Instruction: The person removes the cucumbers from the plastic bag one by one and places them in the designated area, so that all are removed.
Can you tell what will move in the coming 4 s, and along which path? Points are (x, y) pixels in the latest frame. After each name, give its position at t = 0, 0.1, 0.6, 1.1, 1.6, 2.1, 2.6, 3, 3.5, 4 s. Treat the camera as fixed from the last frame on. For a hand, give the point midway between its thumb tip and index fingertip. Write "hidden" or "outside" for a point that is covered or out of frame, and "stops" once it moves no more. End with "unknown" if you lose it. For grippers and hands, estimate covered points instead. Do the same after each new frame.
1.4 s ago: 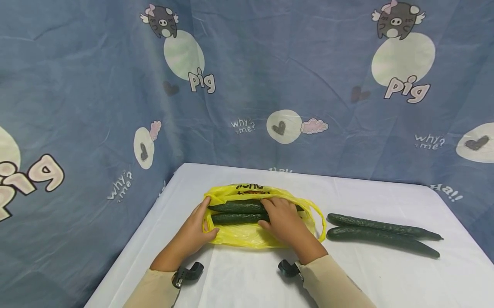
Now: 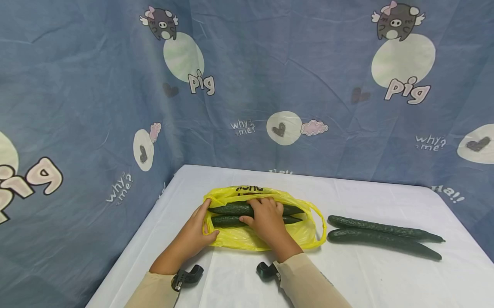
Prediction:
dark green cucumber: (255, 210) (256, 210) (257, 210) (258, 211) (257, 215) (254, 217) (247, 219) (244, 219) (249, 212) (269, 211)
right hand: (236, 209) (236, 209) (237, 210) (238, 211) (239, 214) (238, 217) (232, 219) (228, 220) (234, 214) (252, 214)

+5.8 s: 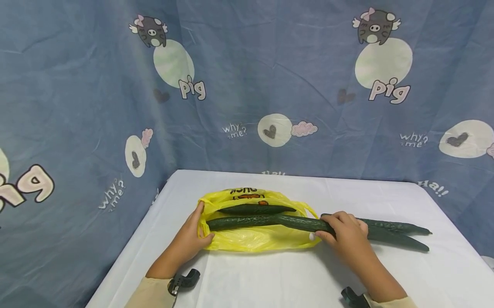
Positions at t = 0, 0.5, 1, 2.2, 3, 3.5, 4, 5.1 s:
dark green cucumber: (326, 226) (343, 233) (358, 236) (379, 244) (381, 249) stops
right hand: (310, 225) (326, 232) (334, 236) (354, 241) (354, 246) (352, 246) (352, 245) (335, 237)

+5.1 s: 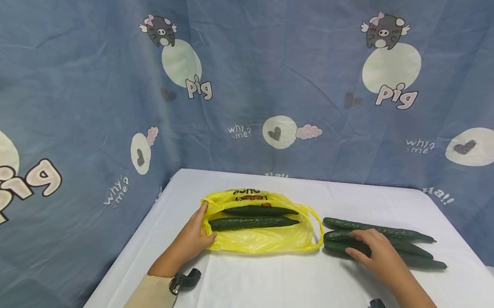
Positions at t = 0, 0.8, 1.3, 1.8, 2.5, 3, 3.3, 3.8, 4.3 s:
right hand: (338, 241) (308, 234) (288, 233) (271, 230) (256, 223) (248, 222) (243, 221) stops

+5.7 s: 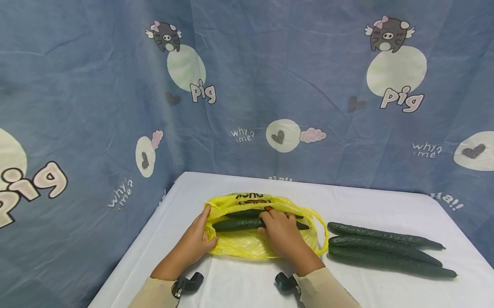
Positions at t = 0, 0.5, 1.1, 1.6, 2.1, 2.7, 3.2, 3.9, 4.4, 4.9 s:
long dark green cucumber: (261, 223) (261, 222) (250, 224) (248, 222) (247, 221) (280, 229) (298, 239) (331, 244) (351, 250) (369, 248)
right hand: (251, 223) (254, 220) (244, 223) (243, 221) (245, 222) (275, 229) (295, 239) (324, 244) (340, 251) (358, 250)

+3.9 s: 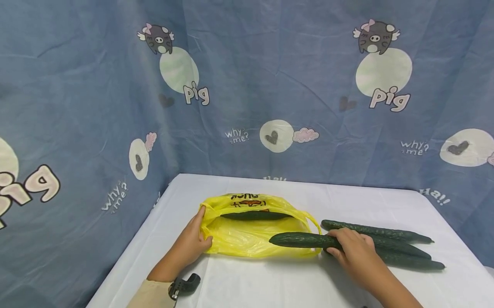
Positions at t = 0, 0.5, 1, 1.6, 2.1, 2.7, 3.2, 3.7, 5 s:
long dark green cucumber: (324, 241) (344, 246) (362, 244) (370, 249) (378, 255) (381, 260) (381, 270) (381, 269) (381, 275)
right hand: (318, 241) (334, 247) (351, 246) (358, 250) (363, 254) (370, 263) (370, 269) (368, 268) (324, 246)

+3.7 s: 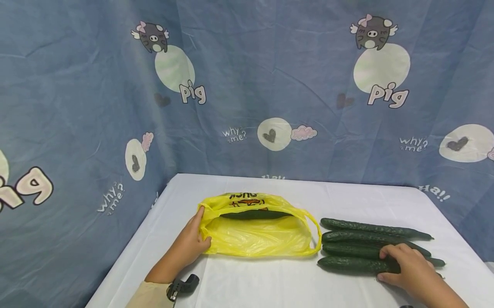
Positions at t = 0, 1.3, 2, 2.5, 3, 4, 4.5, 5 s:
right hand: (368, 267) (323, 245) (284, 233) (266, 227) (253, 220) (242, 215) stops

